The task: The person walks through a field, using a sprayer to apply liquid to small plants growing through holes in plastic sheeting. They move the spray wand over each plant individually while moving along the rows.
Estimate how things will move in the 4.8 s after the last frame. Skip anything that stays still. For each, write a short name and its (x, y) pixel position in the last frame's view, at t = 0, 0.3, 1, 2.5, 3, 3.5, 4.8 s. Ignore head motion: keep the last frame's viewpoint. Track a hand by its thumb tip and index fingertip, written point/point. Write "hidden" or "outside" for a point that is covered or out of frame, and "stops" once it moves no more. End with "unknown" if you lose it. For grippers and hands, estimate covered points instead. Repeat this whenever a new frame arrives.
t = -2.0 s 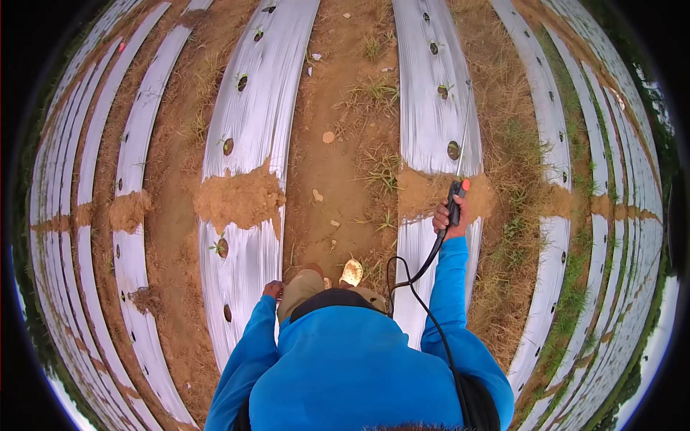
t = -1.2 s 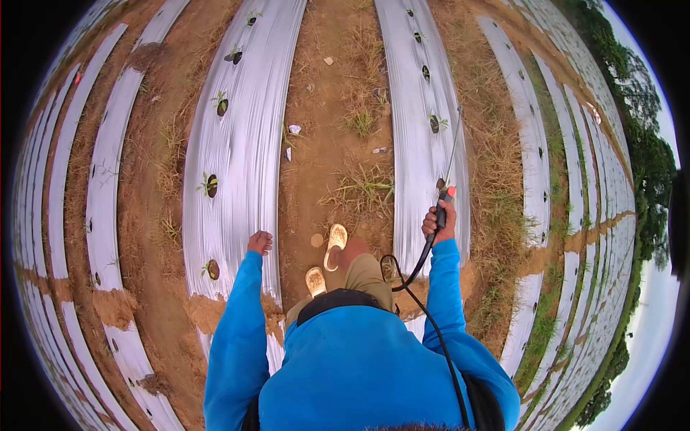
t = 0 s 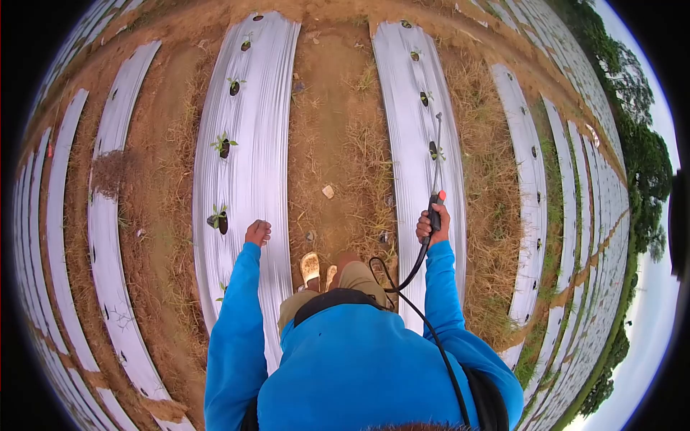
metal spray wand with black handle: (436, 187) (430, 115) (421, 28) outside outside (331, 43) (329, 34)
left hand: (265, 225)/(268, 231) (261, 203)/(264, 208) (286, 84)/(289, 90) (320, 55)/(326, 58) (321, 56)/(326, 59) (322, 134)/(315, 126) (362, 93)/(359, 87)
right hand: (437, 205)/(428, 214) (429, 132)/(421, 140) (423, 37)/(418, 40) outside outside outside outside

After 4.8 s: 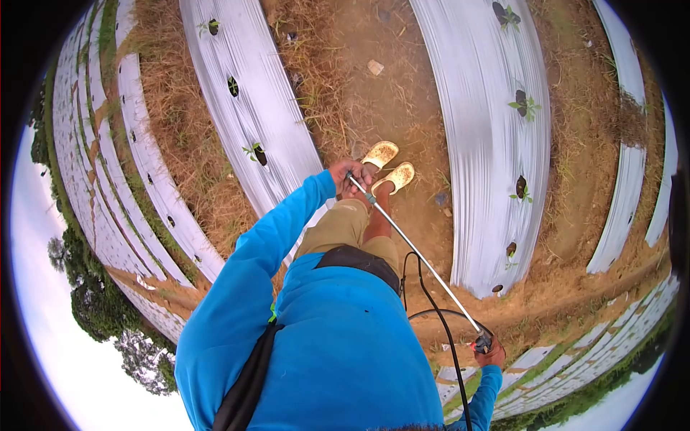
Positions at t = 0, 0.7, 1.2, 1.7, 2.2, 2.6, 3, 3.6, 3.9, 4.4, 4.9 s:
metal spray wand with black handle: (428, 266) (433, 264) (437, 267) (460, 242) (530, 107) hidden hidden hidden hidden hidden hidden
left hand: (358, 172)/(366, 181) (360, 171)/(367, 178) (366, 170)/(369, 178) (410, 109)/(412, 146) (305, 102)/(310, 113) (287, 11)/(291, 18) outside outside unknown
right hand: (478, 346)/(487, 342) (480, 344)/(493, 337) (482, 344)/(493, 339) (453, 349)/(462, 344) (508, 207)/(505, 201) outside unknown

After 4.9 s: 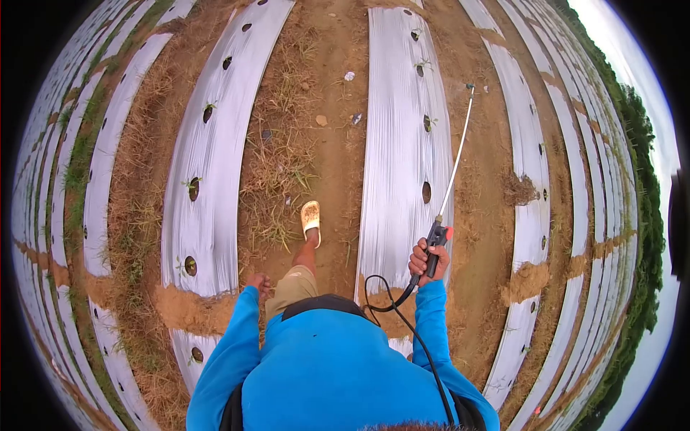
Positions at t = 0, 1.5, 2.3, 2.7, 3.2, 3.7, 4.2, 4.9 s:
metal spray wand with black handle: (447, 194) outside outside outside outside outside outside outside
left hand: (266, 275)/(268, 280) (303, 18)/(304, 19) outside outside outside outside outside outside
right hand: (434, 247)/(427, 247) outside outside outside outside outside outside outside

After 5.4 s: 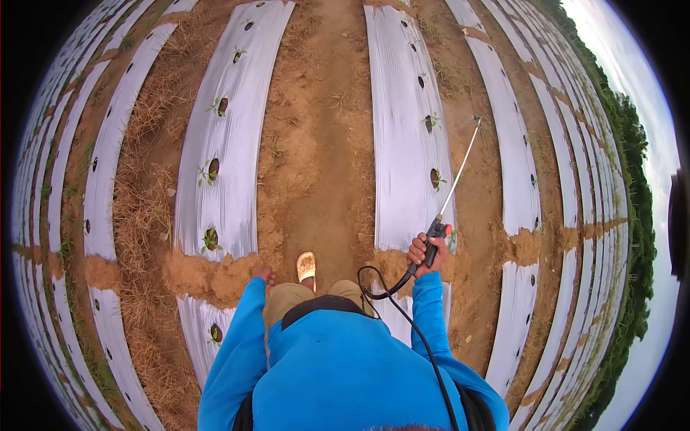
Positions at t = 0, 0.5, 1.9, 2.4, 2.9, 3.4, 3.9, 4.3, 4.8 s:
metal spray wand with black handle: (447, 201) (429, 64) outside outside outside outside outside outside outside
left hand: (272, 270)/(273, 273) (274, 157)/(275, 162) (305, 5)/(306, 6) outside outside outside outside outside outside
right hand: (436, 238)/(427, 239) (424, 83)/(418, 85) outside outside outside outside outside outside outside

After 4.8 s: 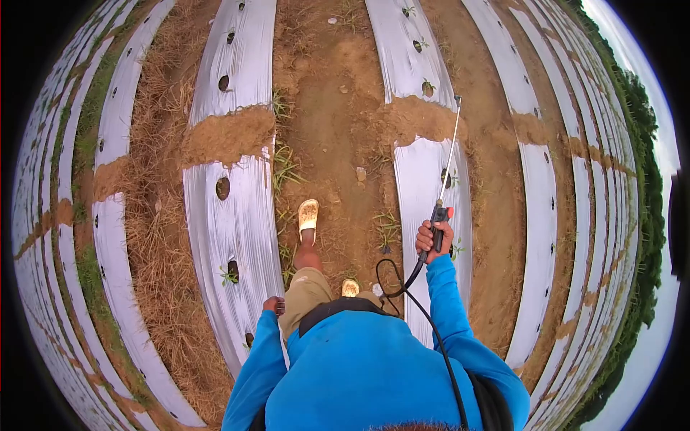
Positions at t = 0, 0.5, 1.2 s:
metal spray wand with black handle: (443, 190) (425, 49) outside
left hand: (277, 297)/(281, 299) (255, 110)/(258, 114) (287, 42)/(289, 46)
right hand: (438, 224)/(431, 227) (426, 70)/(418, 73) outside

